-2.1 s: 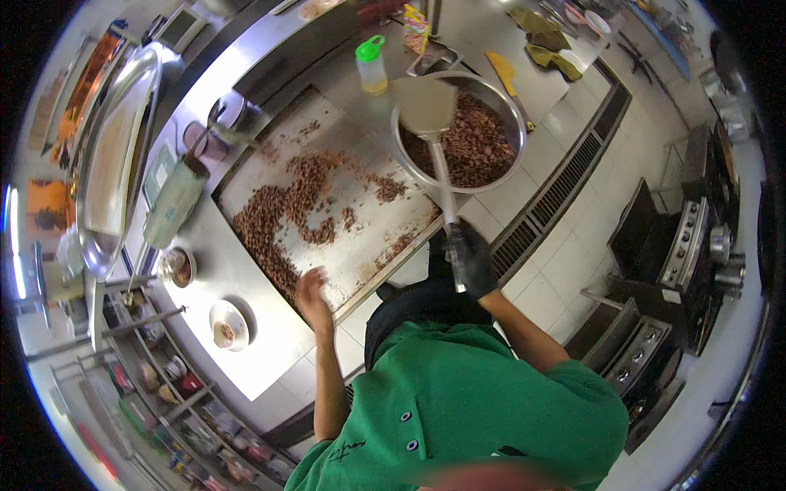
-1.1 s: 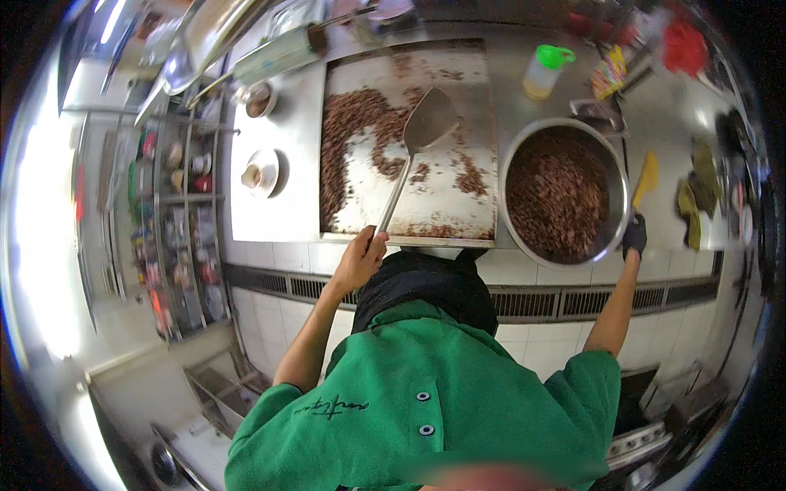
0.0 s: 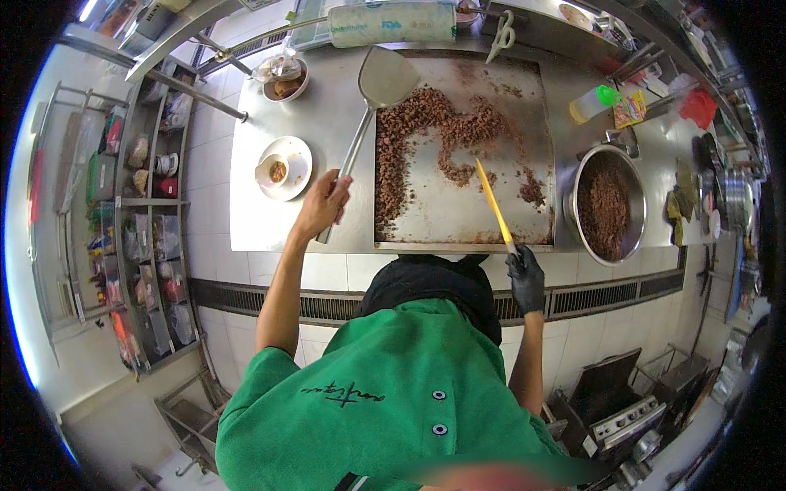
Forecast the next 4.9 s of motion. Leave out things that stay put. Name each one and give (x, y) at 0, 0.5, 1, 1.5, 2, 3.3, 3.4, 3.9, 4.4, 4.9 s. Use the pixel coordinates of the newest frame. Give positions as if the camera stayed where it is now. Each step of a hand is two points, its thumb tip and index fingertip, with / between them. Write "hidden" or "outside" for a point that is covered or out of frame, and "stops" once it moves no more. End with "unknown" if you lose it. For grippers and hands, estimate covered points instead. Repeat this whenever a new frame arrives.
long metal wok spatula: (366, 120) (473, 163) (533, 156) (518, 97) (535, 102) (491, 90) (487, 97) (416, 75) (404, 78) (410, 104)
yellow silicone spatula: (496, 211) (447, 189) (450, 175) (428, 197) (417, 196) (381, 202) (367, 212) (336, 213) (317, 230) (318, 218)
left hand: (349, 183)/(348, 194) (457, 221)/(464, 228) (464, 221)/(467, 212) (427, 242)/(418, 225) (419, 240)/(408, 224) (388, 245)/(377, 230) (379, 250)/(368, 236) (353, 252)/(342, 239) (337, 264)/(327, 253) (332, 253)/(323, 241)
right hand: (512, 254)/(515, 246) (453, 239)/(458, 233) (504, 230)/(505, 224) (530, 145)/(538, 134) (544, 142)/(548, 135) (493, 132)/(502, 120) (493, 146)/(503, 133) (425, 114)/(432, 106) (409, 117)/(420, 109) (428, 156)/(436, 134)

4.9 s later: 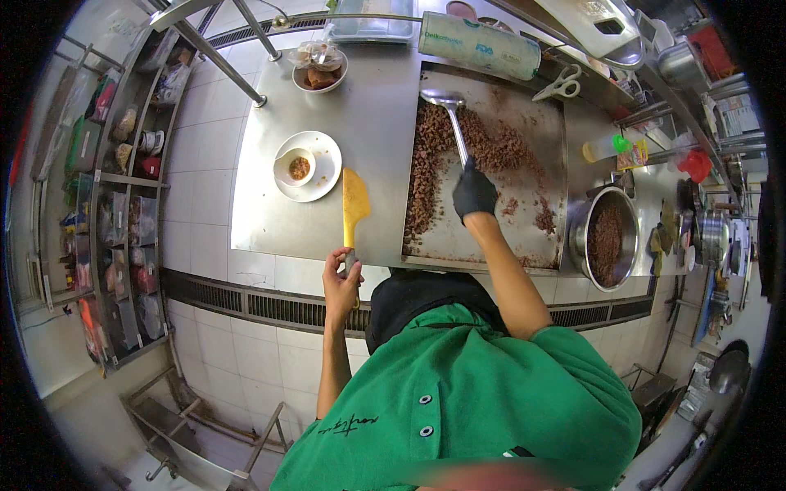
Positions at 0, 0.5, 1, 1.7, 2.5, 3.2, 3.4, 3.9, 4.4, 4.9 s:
long metal wok spatula: (456, 123) (470, 110) (459, 117) (498, 151) (533, 154) (551, 177) (552, 134) (537, 225) (575, 193) (585, 200)
yellow silicone spatula: (350, 226) (361, 220) (343, 244) (367, 220) (393, 196) (407, 186) (422, 182) (397, 197) (419, 176) (394, 204)
diced brown meat: (445, 137) (445, 150) (442, 153) (462, 174) (467, 183) (475, 189) (477, 189) (469, 186) stops
left hand: (359, 264)/(350, 250) (370, 261)/(361, 245) (356, 281)/(346, 267) (375, 259)/(367, 244) (393, 240)/(387, 225) (402, 232)/(398, 217) (409, 227)/(407, 211) (395, 241)/(390, 226) (407, 221)/(406, 206) (391, 248)/(389, 234)
right hand: (466, 177)/(474, 157) (478, 163)/(486, 145) (467, 166)/(474, 143) (521, 214)/(527, 187) (541, 211)/(550, 194) (551, 239)/(561, 220) (553, 174)/(559, 167) (547, 288)/(557, 271) (590, 229)/(595, 219) (625, 224)/(624, 219)

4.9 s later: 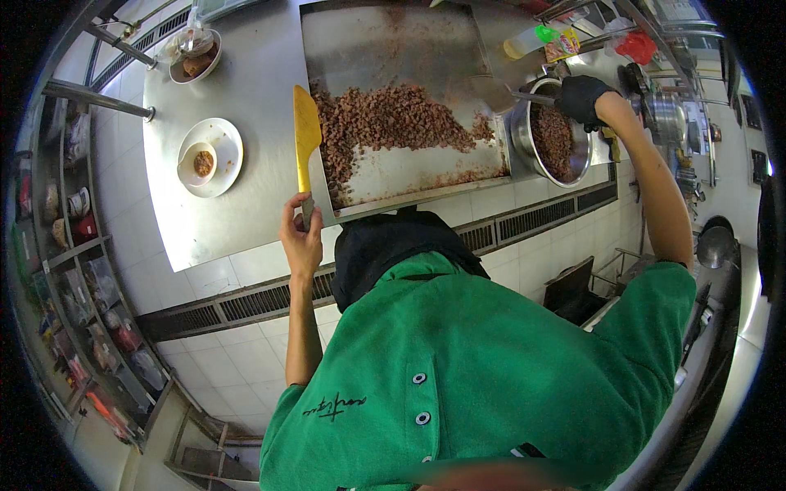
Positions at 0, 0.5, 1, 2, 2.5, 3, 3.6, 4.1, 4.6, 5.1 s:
long metal wok spatula: (518, 96) (522, 118) (518, 122) (485, 163) (503, 124) (537, 149) (470, 126) (413, 116) (408, 134) (433, 146)
yellow silicone spatula: (303, 162) (300, 155) (294, 163) (296, 167) (292, 169) (300, 156) (307, 152) (330, 139) (349, 128) (335, 123)
diced brown meat: (381, 119) (381, 119) (375, 119) (375, 121) (377, 121) (385, 119) (383, 119) (359, 110) (363, 110) (389, 111)
left hand: (317, 209)/(309, 195) (313, 201)/(305, 187) (309, 210)/(300, 197) (310, 212)/(301, 197) (309, 213)/(299, 200) (311, 204)/(303, 188) (314, 198)/(307, 183) (335, 182)/(329, 165) (342, 177)/(343, 160) (338, 170)/(333, 154)
right hand: (573, 113)/(570, 108) (571, 117)/(572, 111) (600, 115)/(596, 106) (551, 157)/(552, 150) (571, 126)/(579, 124) (594, 148)/(595, 151) (534, 135)/(538, 144) (475, 132)/(482, 138) (464, 170)/(465, 177) (486, 193)/(481, 198)

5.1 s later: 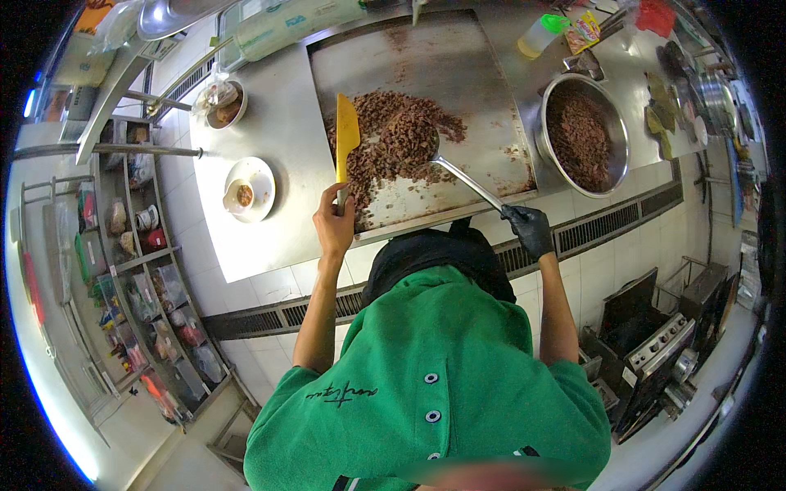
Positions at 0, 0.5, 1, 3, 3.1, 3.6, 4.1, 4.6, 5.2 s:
long metal wok spatula: (448, 166) (505, 159) (607, 177) (632, 179) (633, 177) (538, 132) (435, 99) (433, 129) (540, 146)
yellow silicone spatula: (343, 157) (368, 146) (372, 146) (329, 150) (328, 149) (318, 133) (350, 129) (363, 130) (350, 126)
diced brown meat: (405, 135) (464, 116) (593, 127) (368, 143) (368, 143) (368, 143) (372, 116) (388, 120) (494, 98)
left hand: (349, 199)/(344, 185) (370, 187)/(361, 174) (373, 183)/(363, 170) (335, 191)/(325, 177) (333, 193)/(322, 178) (317, 168)/(310, 148) (349, 173)/(342, 151) (361, 176)/(355, 152) (351, 170)/(339, 150)
right hand: (505, 211)/(504, 216) (565, 231)/(559, 229) (629, 256)/(621, 259) (636, 259)/(642, 257) (638, 256)/(643, 252) (602, 144)/(608, 139) (499, 93)/(513, 95) (494, 151)/(497, 154) (603, 219)/(598, 214)

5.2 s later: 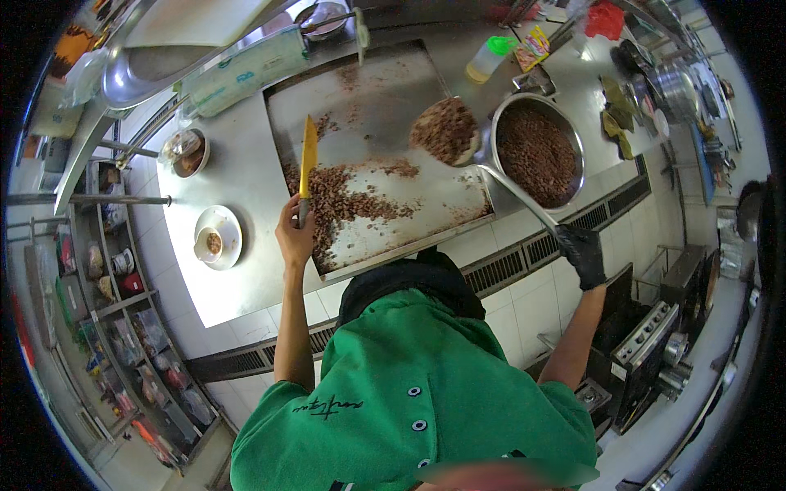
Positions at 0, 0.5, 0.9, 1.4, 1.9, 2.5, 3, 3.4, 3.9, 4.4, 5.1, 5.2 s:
long metal wok spatula: (491, 172) (583, 188) (586, 162) (464, 121) (327, 111) (341, 206) (316, 166) (349, 200) (349, 124) (381, 158) (473, 159) (478, 158)
yellow silicone spatula: (306, 172) (301, 175) (280, 183) (287, 204) (278, 220) (271, 222) (266, 220) (283, 228) (291, 221) stops
diced brown meat: (443, 129) (330, 201) (330, 201) (330, 201) (330, 201) (322, 215) (327, 208) (325, 221) (329, 211) stops
left hand: (310, 214)/(298, 196) (306, 214)/(293, 198) (289, 224)/(275, 207) (298, 249)/(283, 231) (294, 264)/(277, 247) (287, 260)/(271, 244) (282, 255)/(265, 239) (297, 267)/(282, 251) (304, 261)/(289, 244) stops
right hand: (561, 234)/(556, 229) (605, 246)/(613, 240) (626, 234)/(634, 227) (532, 122)/(541, 115) (373, 121)/(371, 111) (414, 249)/(396, 219) (378, 212)/(368, 184) (430, 240)/(414, 215) (402, 169)/(398, 144) (445, 213)/(443, 188) (542, 175)/(552, 188) (547, 160)/(559, 174)

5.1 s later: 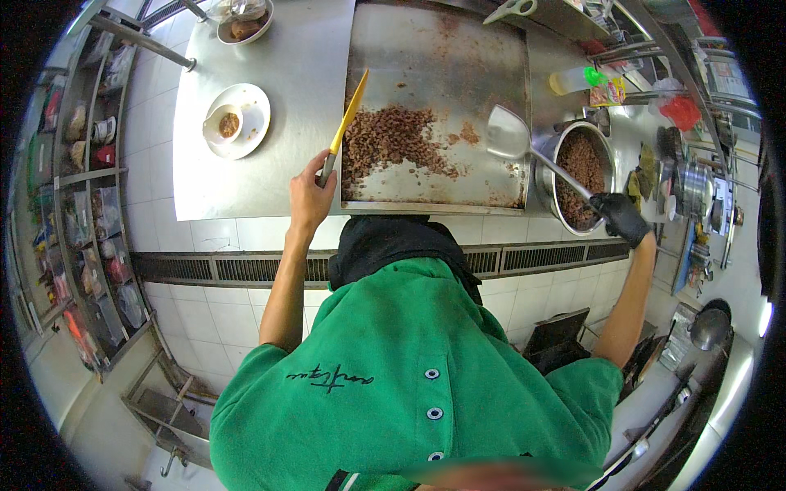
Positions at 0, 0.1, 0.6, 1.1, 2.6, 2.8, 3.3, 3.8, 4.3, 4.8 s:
long metal wok spatula: (539, 156) (541, 157) (459, 140) (429, 156) (603, 221) (615, 220) (547, 159) (470, 104) (425, 123) (498, 156)
yellow silicone spatula: (343, 129) (341, 133) (360, 156) (378, 159) (386, 105) (368, 101) (331, 111) (352, 125) (368, 131) (368, 104)
diced brown meat: (391, 137) (391, 137) (385, 139) (383, 140) (373, 134) (373, 134) (373, 134) (381, 123) (368, 118) (452, 109)
left hand: (334, 173)/(327, 151) (333, 180)/(326, 158) (355, 207)/(350, 184) (365, 207)/(364, 183) (373, 150)/(367, 126) (358, 147)/(351, 123) (331, 158)/(320, 136) (346, 175)/(340, 151) (359, 179)/(354, 155) (360, 155)/(352, 132)
right hand: (594, 199)/(593, 214) (600, 189)/(601, 205) (546, 144)/(549, 156) (492, 183)/(490, 196) (594, 284)/(594, 286) (599, 285)/(603, 288) (601, 219)/(597, 223) (555, 102)/(561, 105) (505, 136)/(505, 142) (555, 229)/(545, 231)

